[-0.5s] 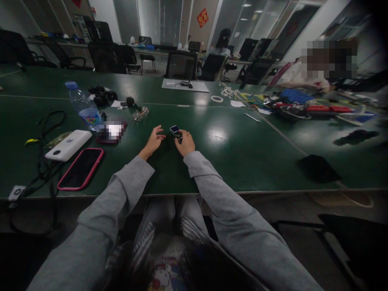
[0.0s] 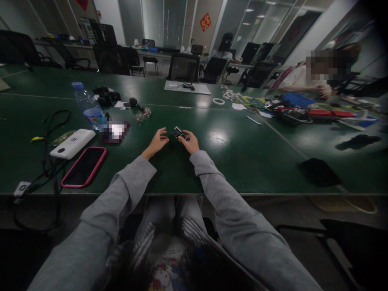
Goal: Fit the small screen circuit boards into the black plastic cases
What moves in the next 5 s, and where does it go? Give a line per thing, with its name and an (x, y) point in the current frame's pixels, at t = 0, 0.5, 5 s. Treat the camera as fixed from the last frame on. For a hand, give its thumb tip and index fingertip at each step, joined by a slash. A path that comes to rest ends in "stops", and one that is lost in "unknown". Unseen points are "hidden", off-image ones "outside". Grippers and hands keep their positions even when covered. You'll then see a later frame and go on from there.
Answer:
black plastic case: (319, 172) (319, 172) (195, 133)
left hand: (169, 140)/(166, 128) (172, 138)/(172, 129) (172, 134)/(173, 133)
right hand: (178, 137)/(182, 131) (181, 132)/(175, 138) (196, 131)/(194, 132)

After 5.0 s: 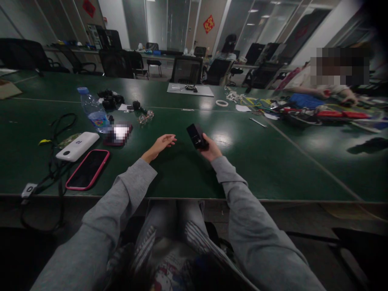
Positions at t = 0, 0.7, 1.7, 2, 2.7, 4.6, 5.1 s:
black plastic case: (197, 137) (179, 140) (178, 143) (178, 142) (179, 135) (176, 141) (177, 141)
left hand: (174, 137)/(175, 137) (178, 144)/(178, 142) (177, 145)/(176, 146) (177, 145)/(176, 144) (176, 139)/(175, 132) (167, 131)/(167, 130) (172, 134)/(167, 134)
right hand: (198, 135)/(196, 136) (185, 138)/(180, 140) (181, 141)/(181, 139) (181, 142)/(180, 139) (181, 136)/(181, 132) (179, 139)/(178, 138) (179, 137)/(178, 137)

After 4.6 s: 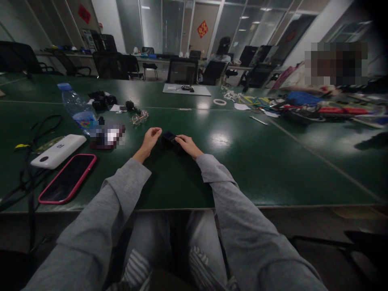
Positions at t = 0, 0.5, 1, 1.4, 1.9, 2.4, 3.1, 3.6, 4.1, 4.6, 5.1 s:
small green circuit board with screen: hidden hidden hidden (173, 146) (171, 141) (173, 140) (172, 139) stops
black plastic case: (171, 141) (172, 142) (174, 149) (190, 136) (188, 140) (185, 139) (189, 137) stops
left hand: (161, 131)/(161, 130) (167, 133)/(161, 134) (166, 136)/(157, 144) (162, 132)/(157, 145) (169, 137)/(164, 138) (170, 135)/(167, 137) (170, 135)/(166, 143) (171, 136)/(167, 144) (170, 133)/(165, 140) (172, 137)/(167, 142) (172, 138)/(167, 142)
right hand: (175, 139)/(174, 138) (175, 136)/(174, 136) (168, 150)/(175, 137) (186, 139)/(196, 127) (186, 142)/(193, 133) (187, 133)/(186, 130) (178, 141)/(174, 132) (175, 144)/(176, 134) stops

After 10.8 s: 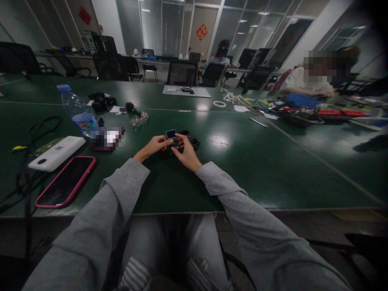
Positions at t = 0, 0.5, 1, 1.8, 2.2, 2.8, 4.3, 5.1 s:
small green circuit board with screen: (172, 139) (172, 140) (171, 143) (172, 143) (172, 143) (172, 142) (325, 172) (325, 172)
left hand: (173, 141)/(166, 146) (170, 136)/(166, 146) (168, 135)/(164, 147) (165, 134)/(162, 146) (166, 135)/(163, 147) (164, 132)/(163, 144) (157, 128)/(158, 140) (160, 130)/(159, 141)
right hand: (173, 148)/(175, 134) (173, 148)/(175, 136) (176, 143)/(176, 135) (188, 142)/(191, 134) (185, 144)/(189, 134) (174, 141)/(180, 130) (232, 127)/(235, 120) unknown

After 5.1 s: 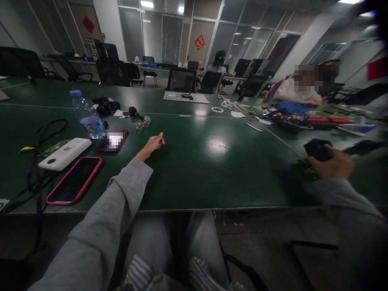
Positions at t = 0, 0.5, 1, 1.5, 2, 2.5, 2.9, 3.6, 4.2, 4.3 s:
left hand: (164, 132)/(163, 143) (163, 133)/(163, 144) (164, 133)/(164, 144) (171, 139)/(171, 147) (175, 141)/(168, 150) (173, 141)/(168, 147) (174, 144)/(168, 146) (178, 146)/(174, 144) stops

